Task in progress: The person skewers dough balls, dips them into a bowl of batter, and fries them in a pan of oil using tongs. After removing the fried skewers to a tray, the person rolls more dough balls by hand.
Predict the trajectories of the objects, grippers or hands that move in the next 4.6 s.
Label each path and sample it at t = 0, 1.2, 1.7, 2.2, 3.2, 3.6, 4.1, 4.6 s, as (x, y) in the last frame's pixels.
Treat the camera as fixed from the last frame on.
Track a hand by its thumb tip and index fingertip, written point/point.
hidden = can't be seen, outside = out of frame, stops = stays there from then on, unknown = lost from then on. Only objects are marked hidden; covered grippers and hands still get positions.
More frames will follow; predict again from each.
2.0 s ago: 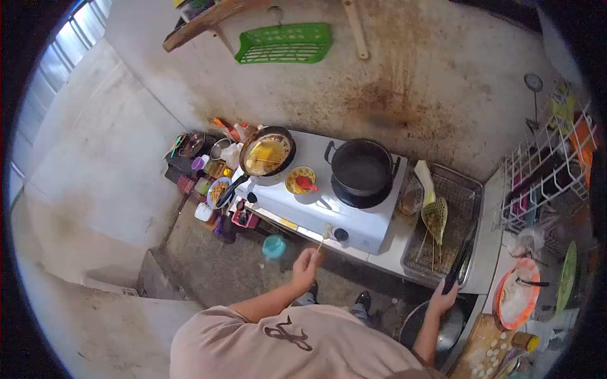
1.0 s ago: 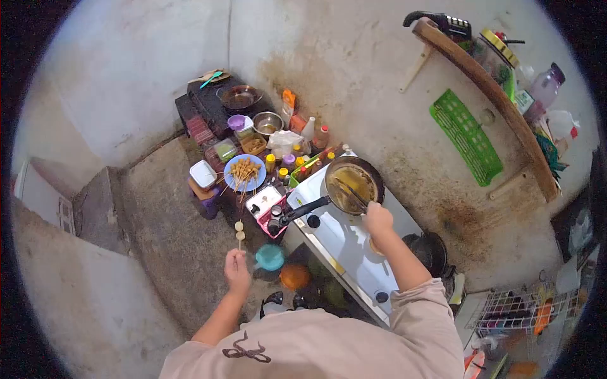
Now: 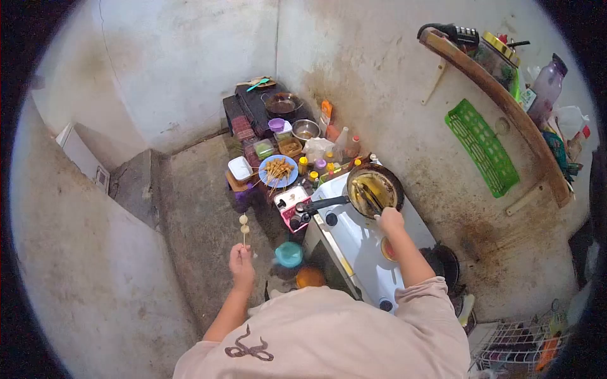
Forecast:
black tongs: (371, 199) (388, 204) (391, 223) (407, 239) (369, 200) (370, 198) (377, 206) (368, 201)
bamboo skewer with dough balls: (245, 228) (230, 227) (256, 207) (261, 227) (223, 182) (230, 164) (231, 162) (224, 165)
left hand: (244, 249)/(246, 247) (229, 249)/(232, 247) (253, 228)/(257, 227) (260, 251)/(263, 249) (224, 202)/(228, 203) (229, 180)/(232, 182) (228, 179)/(232, 180) (222, 183)/(225, 182)
right hand: (377, 217)/(386, 215) (383, 222)/(393, 226) (383, 241)/(390, 251) (401, 269)/(409, 281) (363, 211)/(375, 216) (363, 203)/(368, 218) (365, 213)/(373, 217) (350, 208)/(361, 213)

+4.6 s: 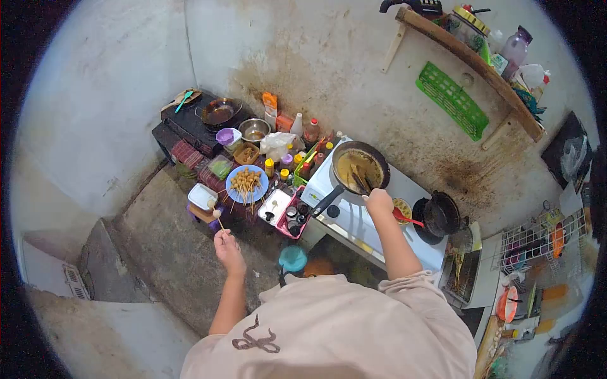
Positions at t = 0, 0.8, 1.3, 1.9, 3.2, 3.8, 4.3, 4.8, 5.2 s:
black tongs: (361, 181) (359, 183) (385, 185) (486, 280) (469, 279) (469, 279) (469, 279) hidden hidden
bamboo skewer with dough balls: (216, 213) (221, 210) (237, 210) (415, 240) (495, 281) (513, 331) (516, 320) (514, 299) (516, 300)
left hand: (225, 234)/(228, 231) (228, 230)/(232, 229) (242, 225)/(245, 224) (412, 253)/(411, 258) (486, 283)/(486, 283) (506, 327)/(510, 328) (509, 322)/(510, 320) (506, 299)/(506, 299) (512, 297)/(512, 296)
right hand: (364, 198)/(374, 198) (363, 202)/(370, 205) (392, 201)/(393, 213) (486, 291)/(485, 298) (510, 287)/(508, 284) (519, 335)/(517, 334) (527, 328)/(525, 327) (533, 304)/(533, 301) (532, 302)/(533, 299)

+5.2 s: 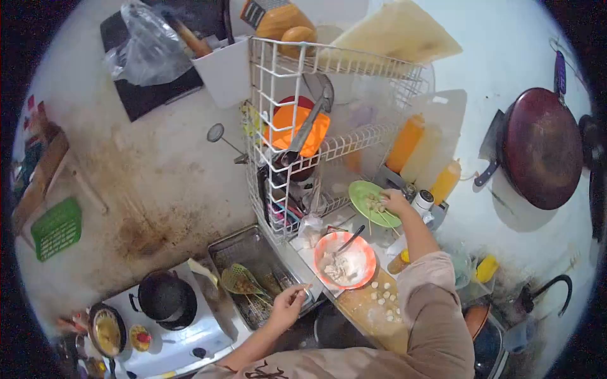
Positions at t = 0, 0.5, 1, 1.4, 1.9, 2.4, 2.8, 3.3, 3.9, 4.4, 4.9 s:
bamboo skewer with dough balls: (324, 278) (340, 251) (389, 255) (397, 262) (387, 272) (361, 257) (364, 203) stops
bamboo skewer with dough balls: hidden hidden hidden hidden hidden hidden hidden hidden (425, 302) (468, 317) (389, 290)
small dough ball: (382, 199) (385, 206) (424, 240) (434, 254) (424, 271) hidden hidden hidden hidden hidden hidden
left hand: (303, 293)/(307, 287) (325, 278)/(326, 271) (364, 286)/(373, 275) (367, 294)/(380, 282) (362, 307)/(376, 293) (348, 289)/(358, 275) (366, 218)/(365, 214) (427, 283)/(436, 278) (422, 302)/(424, 300) (459, 300)/(462, 298) (373, 308)/(374, 312)
right hand: (383, 201)/(381, 194) (394, 199)/(388, 198) (428, 247)/(427, 232) (431, 263)/(440, 250) (423, 276)/(429, 263) (431, 278)/(432, 257) (452, 308)/(448, 307) (429, 323)/(432, 322) (454, 341)/(452, 344) (481, 337)/(482, 334) (430, 221)/(427, 212)

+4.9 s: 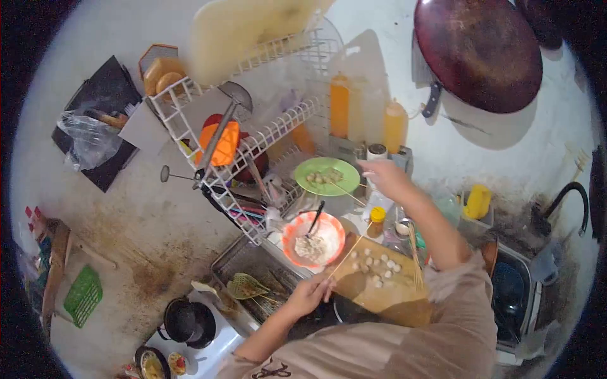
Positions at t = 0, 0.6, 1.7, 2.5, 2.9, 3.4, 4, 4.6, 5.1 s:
bamboo skewer with dough balls: (342, 259) (299, 255) (327, 235) (296, 228) (290, 233) (294, 229) (317, 235) (320, 250) (318, 252)
small dough ball: hidden (336, 173) (339, 200) (296, 226) (290, 230) (296, 225) (318, 234) (322, 244) (321, 245)
small dough ball: hidden hidden hidden hidden (337, 173) (337, 162) (329, 201) (333, 229) (327, 237)
left hand: (329, 281)/(334, 285) (291, 281)/(300, 278) (310, 275)/(315, 265) (288, 270)/(298, 264) (280, 270)/(289, 263) (282, 269)/(291, 259) (297, 280)/(305, 272) (301, 289)/(307, 280) (303, 290)/(309, 282)
right hand: (367, 175)/(363, 168) (337, 170)/(335, 167) (340, 201)/(334, 193) (343, 172)/(336, 164) (336, 177)/(335, 172) (334, 163)/(335, 161) (330, 207)/(321, 192) (331, 229)/(326, 216) (327, 240)/(323, 223)

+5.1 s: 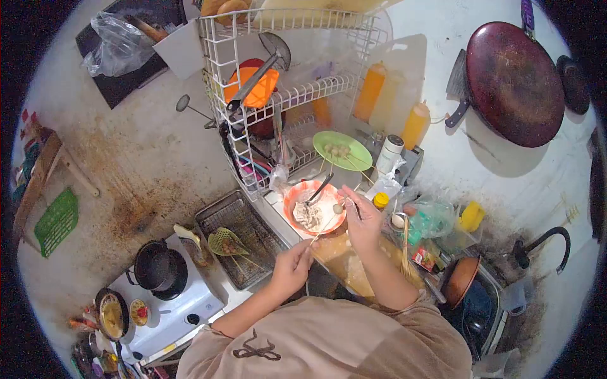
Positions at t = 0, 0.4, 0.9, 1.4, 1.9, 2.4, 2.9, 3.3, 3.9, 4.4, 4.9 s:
bamboo skewer with dough balls: (333, 214) (333, 216) (325, 214) (290, 198) (290, 193) (345, 193) (356, 215) (354, 225) (350, 230) (352, 237) (360, 248)
small dough ball: (338, 208) hidden hidden hidden hidden (349, 189) (362, 211) (359, 221) (356, 223) hidden hidden
small dough ball: (347, 201) (341, 205) hidden hidden hidden (356, 183) (371, 205) (369, 214) (366, 217) hidden hidden
small dough ball: hidden hidden hidden hidden (354, 132) (371, 168) (385, 198) (381, 207) (375, 211) hidden hidden
left hand: (309, 250)/(316, 243) (313, 248)/(321, 243) (308, 243)/(316, 241) (277, 231)/(284, 225) (276, 224)/(283, 218) (309, 231)/(316, 223) (312, 254)/(323, 237) (308, 269)/(322, 247) (303, 271)/(318, 260) (314, 275)/(326, 262) (319, 286)/(333, 272)
right hand: (347, 204)/(347, 186) (336, 210)/(330, 205) (335, 199)/(326, 199) (351, 147)/(351, 143) (353, 132)/(352, 130) (373, 170)/(364, 163) (385, 199)/(381, 187) (379, 216)/(380, 200) (381, 219)/(398, 192) (377, 221)/(389, 199) (383, 234)/(386, 214)

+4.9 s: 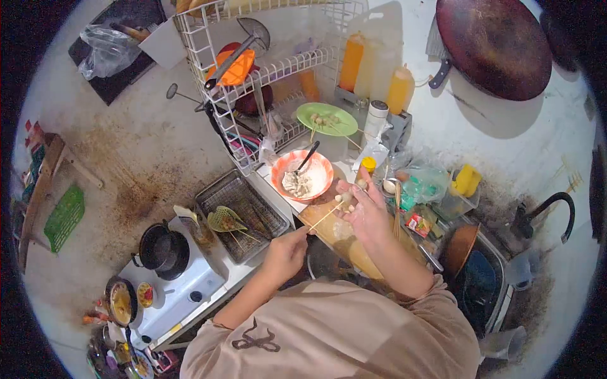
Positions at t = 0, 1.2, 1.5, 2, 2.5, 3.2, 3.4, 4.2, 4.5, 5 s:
bamboo skewer with dough balls: (337, 206) (294, 215) (172, 241) (152, 274) (194, 226) (265, 161) (267, 160) (183, 219) (143, 268) (123, 299)
pair of dough ball skewers: (332, 122) (332, 122) (332, 122) (332, 122) (332, 122) (331, 124) (331, 124) (293, 105) (166, 226) (131, 308)
small dough ball: hidden hidden (171, 238) (151, 272) (194, 224) hidden hidden (182, 216) (142, 267) (122, 297)
small dough ball: hidden hidden (171, 231) (150, 267) (194, 218) hidden hidden (180, 211) (139, 262) (119, 293)
small dough ball: hidden hidden (171, 225) (148, 262) (195, 212) hidden hidden (179, 205) (137, 257) (116, 289)
left hand: (298, 246)/(310, 230) (268, 255)/(275, 253) (173, 278)/(181, 277) (162, 304)/(165, 300) (193, 258)/(198, 256) (257, 195)/(262, 195) (258, 194)/(264, 193) (195, 254)/(197, 249) (160, 294)/(163, 291) (138, 318)/(144, 315)
right hand: (357, 188)/(363, 171) (325, 198)/(306, 204) (214, 235)/(212, 237) (159, 301)/(160, 303) (310, 127)/(317, 119) (340, 135)/(348, 131) (344, 135)/(349, 132) (312, 142)/(310, 142) (177, 258)/(174, 258) (156, 330)/(143, 321)

